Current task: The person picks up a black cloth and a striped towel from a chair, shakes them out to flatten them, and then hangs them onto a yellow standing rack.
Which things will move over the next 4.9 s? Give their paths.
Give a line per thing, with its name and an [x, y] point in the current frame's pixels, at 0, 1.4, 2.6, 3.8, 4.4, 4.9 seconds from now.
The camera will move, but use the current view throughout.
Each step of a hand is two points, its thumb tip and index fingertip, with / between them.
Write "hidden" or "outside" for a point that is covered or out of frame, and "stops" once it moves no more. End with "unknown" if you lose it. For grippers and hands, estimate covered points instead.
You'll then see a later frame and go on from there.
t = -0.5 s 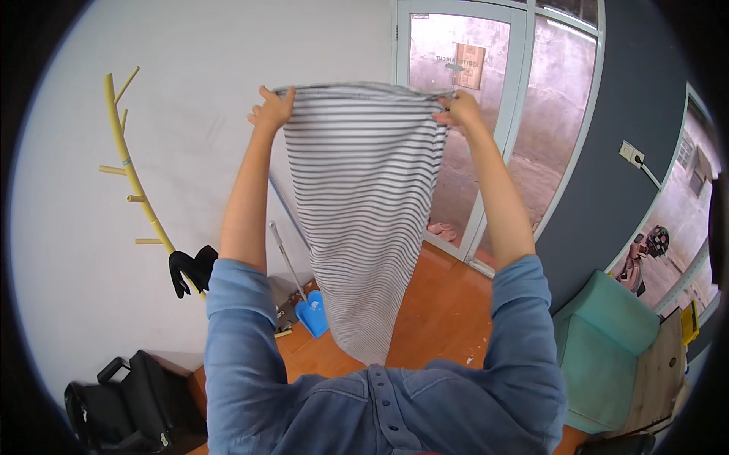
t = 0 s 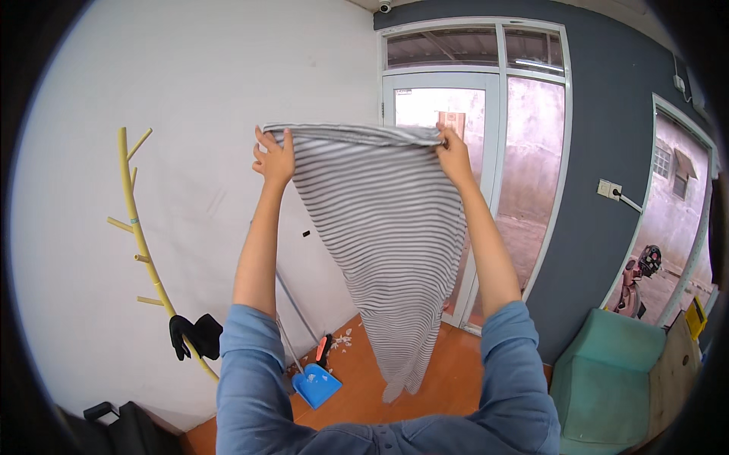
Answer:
gray and white striped cloth: [390, 233] [336, 329] [370, 314] [376, 276] [357, 274] [410, 258]
left hand: [291, 133]/[256, 129] [323, 262]/[343, 227] [317, 240]/[313, 233] [379, 332]/[365, 316] [351, 369]/[347, 366] [337, 350]/[350, 339]
right hand: [438, 148]/[437, 126] [334, 271]/[332, 265] [384, 240]/[389, 236] [365, 160]/[373, 159] [367, 159]/[372, 158] [478, 163]/[477, 161]

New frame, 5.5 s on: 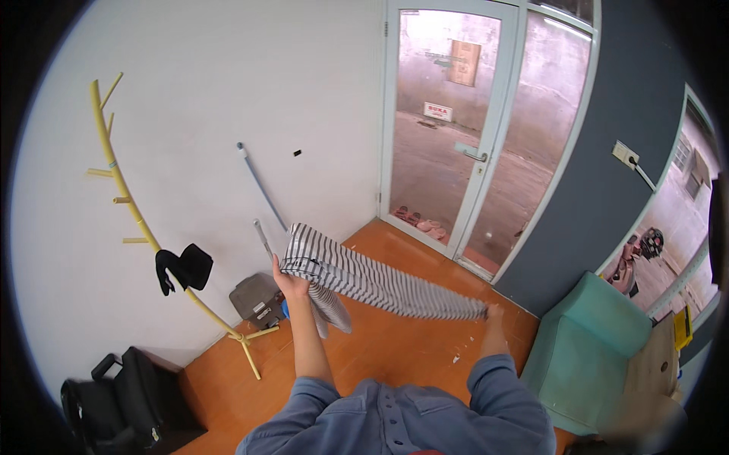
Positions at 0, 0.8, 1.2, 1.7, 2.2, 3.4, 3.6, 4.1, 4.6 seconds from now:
gray and white striped cloth: [364, 282] [239, 332] [208, 387] [189, 392] [147, 318] [144, 262] [148, 267] stops
left hand: [277, 254]/[295, 240] [223, 340]/[219, 328] [187, 388]/[182, 376] [147, 387]/[153, 381] [111, 311]/[118, 307] [127, 221]/[135, 225] [134, 225]/[141, 231] [133, 238]/[139, 243] [137, 227]/[143, 233]
right hand: [488, 300]/[488, 300] [252, 282]/[249, 291] [194, 321]/[196, 344] [176, 340]/[172, 345] [144, 275]/[141, 274] [152, 236]/[153, 232] [161, 238]/[162, 236] [166, 249]/[167, 250] [170, 253]/[172, 250]

